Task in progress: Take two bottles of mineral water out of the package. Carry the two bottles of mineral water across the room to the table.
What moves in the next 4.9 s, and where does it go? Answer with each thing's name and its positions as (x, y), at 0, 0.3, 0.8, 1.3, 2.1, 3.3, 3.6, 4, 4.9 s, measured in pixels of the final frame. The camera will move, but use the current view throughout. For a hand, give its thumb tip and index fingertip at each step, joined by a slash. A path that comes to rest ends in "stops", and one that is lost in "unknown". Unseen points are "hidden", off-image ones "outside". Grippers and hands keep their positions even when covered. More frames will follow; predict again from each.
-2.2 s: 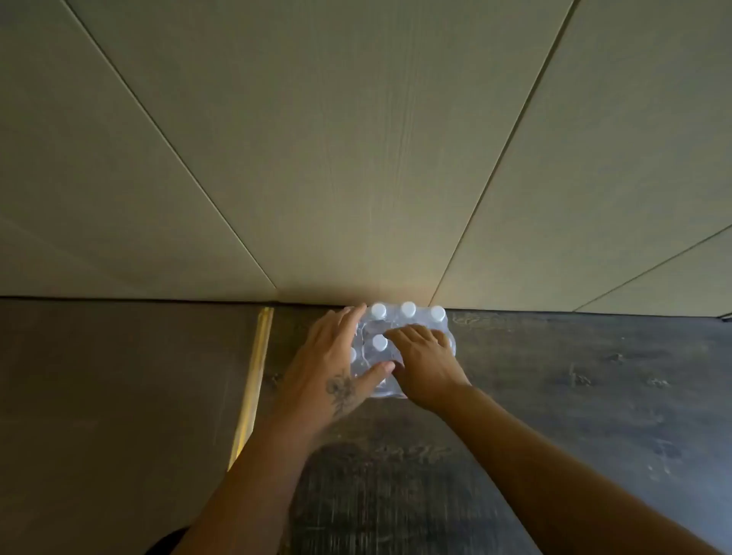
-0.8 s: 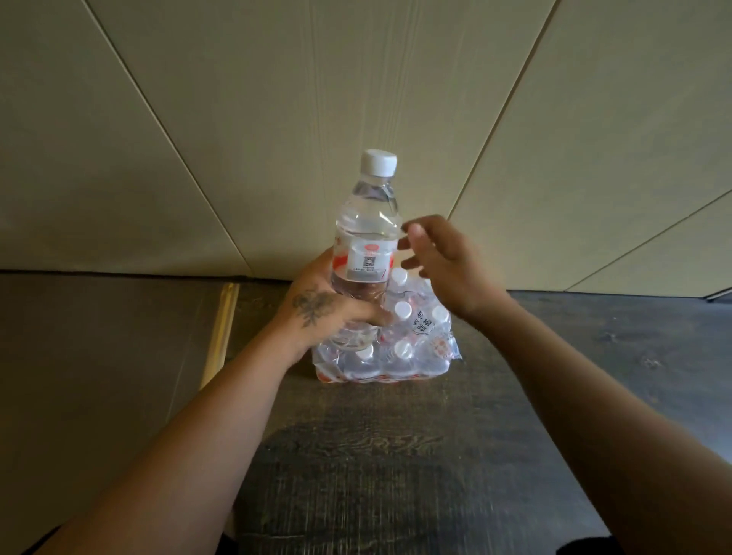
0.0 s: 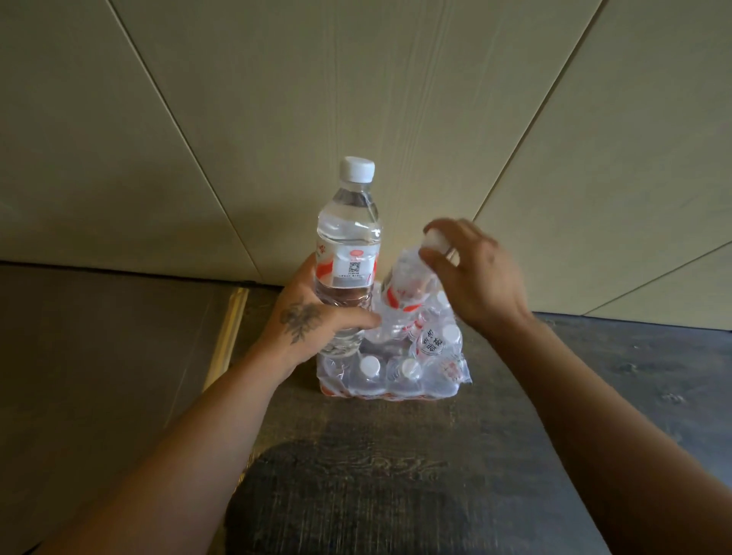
clear water bottle with red and white label: (347, 263) (332, 267) (365, 257) (376, 258) (343, 257) hidden hidden hidden hidden
clear water bottle with red and white label: (406, 289) (426, 250) (424, 253) (423, 261) (459, 285) hidden hidden hidden hidden
left hand: (379, 328)/(357, 274) (376, 320)/(350, 267) (411, 318)/(377, 264) (417, 321)/(391, 267) (367, 313)/(370, 277) unknown
right hand: (426, 248)/(427, 234) (444, 199)/(442, 175) (432, 225)/(439, 210) (404, 299)/(421, 255) (449, 317)/(435, 305) unknown

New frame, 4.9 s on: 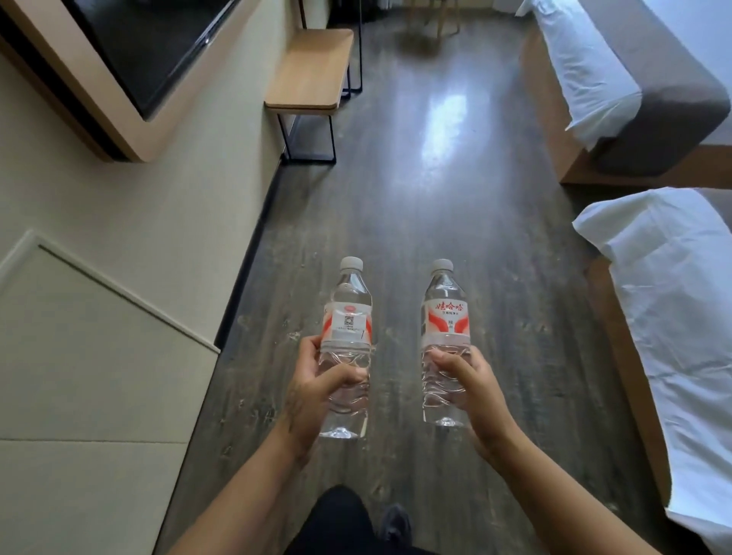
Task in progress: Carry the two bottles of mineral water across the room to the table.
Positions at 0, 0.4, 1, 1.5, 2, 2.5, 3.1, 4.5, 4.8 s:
clear water bottle with red and white label: (347, 349) (366, 201) (409, 65) (431, 0) outside outside outside outside outside
clear water bottle with red and white label: (445, 344) (429, 205) (451, 77) (472, 11) outside outside outside outside outside
left hand: (360, 380)/(346, 343) (376, 216)/(366, 206) (417, 67)/(407, 73) outside/(429, 10) outside outside outside outside outside
right hand: (432, 357)/(433, 345) (418, 211)/(420, 213) (445, 70)/(443, 90) (468, 4)/(465, 25) outside outside outside outside outside

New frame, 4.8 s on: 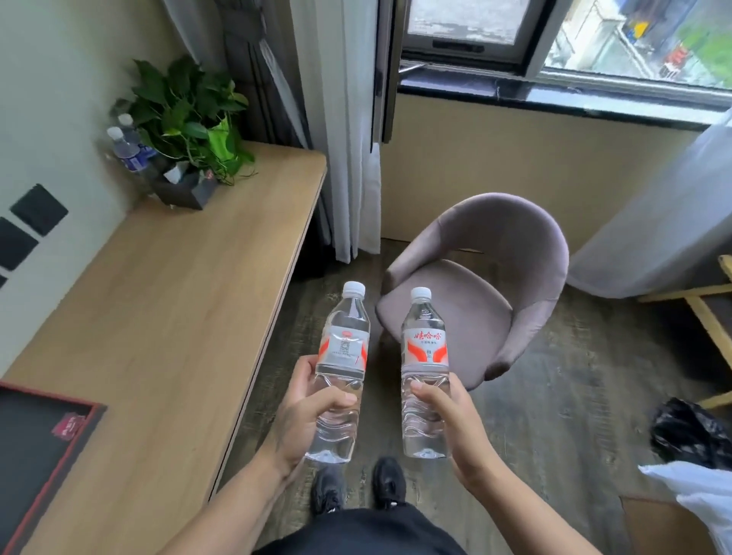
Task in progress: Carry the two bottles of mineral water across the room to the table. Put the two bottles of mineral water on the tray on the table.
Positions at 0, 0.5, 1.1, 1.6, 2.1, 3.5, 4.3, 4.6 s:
clear water bottle with red and white label: (341, 373) (164, 516) outside outside outside outside outside outside
clear water bottle with red and white label: (424, 373) (247, 417) (65, 546) (50, 477) (11, 421) outside outside outside
left hand: (351, 407)/(342, 370) (200, 531)/(172, 506) outside outside outside outside outside outside
right hand: (414, 387)/(414, 370) (247, 445)/(248, 429) outside/(91, 549) (36, 505)/(67, 486) outside/(32, 429) outside outside outside

